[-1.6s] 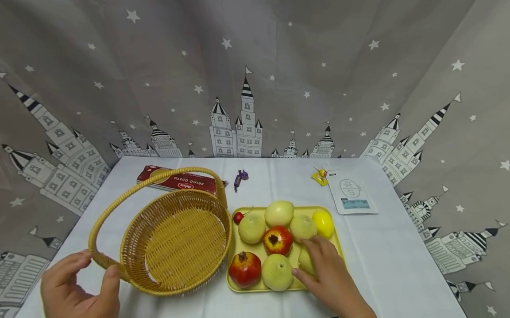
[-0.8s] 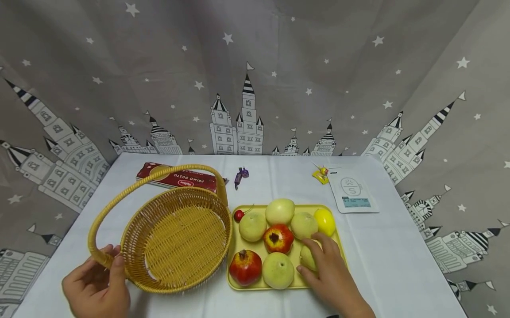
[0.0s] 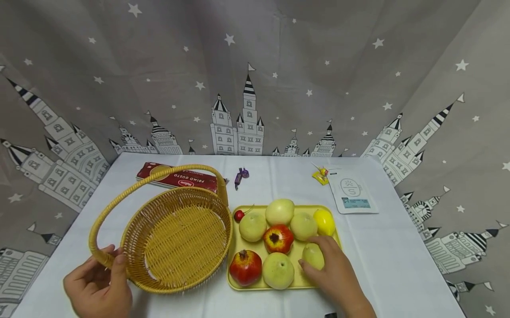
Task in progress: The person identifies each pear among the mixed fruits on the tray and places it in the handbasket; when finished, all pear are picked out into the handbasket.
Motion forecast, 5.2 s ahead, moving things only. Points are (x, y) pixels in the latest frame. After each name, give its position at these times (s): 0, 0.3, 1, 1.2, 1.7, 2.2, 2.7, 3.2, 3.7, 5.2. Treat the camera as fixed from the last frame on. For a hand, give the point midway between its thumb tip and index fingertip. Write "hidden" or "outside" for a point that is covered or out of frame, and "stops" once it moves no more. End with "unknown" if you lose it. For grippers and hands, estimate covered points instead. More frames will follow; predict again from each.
yellow-green pear: (314, 257) (316, 256) (200, 229) (162, 219) (154, 232) (159, 240) stops
yellow-green pear: (278, 270) (278, 270) (278, 270) (278, 270) (278, 270) (287, 270) (296, 271) (306, 262) (305, 270) (313, 262)
right hand: (294, 250) (297, 247) (175, 228) (138, 218) (133, 233) (143, 227) (269, 201) (290, 233) (290, 258) (288, 250)

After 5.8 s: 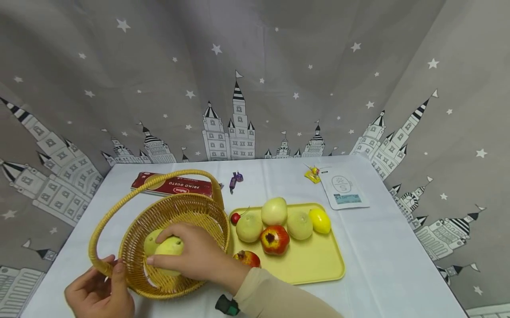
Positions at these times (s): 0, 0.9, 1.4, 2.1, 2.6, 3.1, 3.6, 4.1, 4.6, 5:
yellow-green pear: (171, 255) (168, 274) stops
yellow-green pear: (300, 225) (300, 225) (300, 225) (297, 229) (299, 229) (252, 215) (181, 246) (190, 258) (197, 258) (197, 258)
right hand: (148, 252) (147, 264) (274, 218) (279, 225) (280, 219) (227, 211) (157, 243) (164, 258) (203, 223) (270, 201)

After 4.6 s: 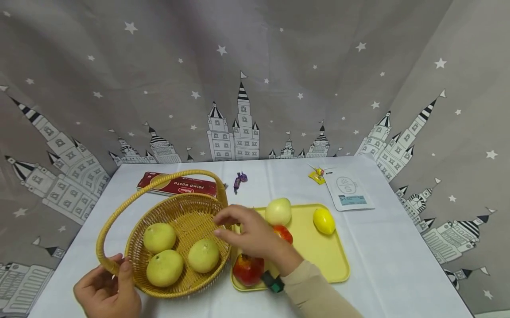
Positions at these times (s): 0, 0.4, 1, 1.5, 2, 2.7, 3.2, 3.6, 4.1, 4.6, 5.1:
pale yellow pear: (279, 212) (278, 212) (283, 213) (285, 214) (249, 207) (179, 211) (195, 227) (196, 230) (199, 227) stops
right hand: (208, 223) (274, 201) (268, 208) (266, 205) (226, 201) (157, 207) (173, 226) (171, 218) (208, 215) (223, 226) (237, 227)

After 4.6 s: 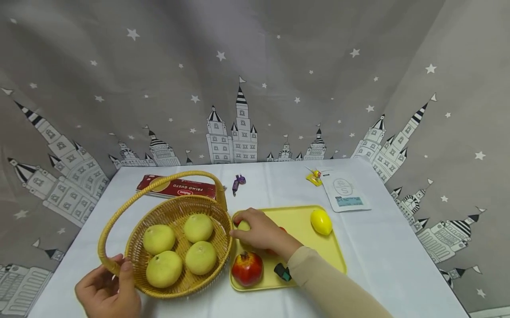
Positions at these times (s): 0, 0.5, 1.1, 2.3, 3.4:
yellow-green pear: (247, 231) (252, 231) (247, 225) (171, 219) hidden
right hand: (222, 227) (235, 228) (228, 221) (148, 216) unknown

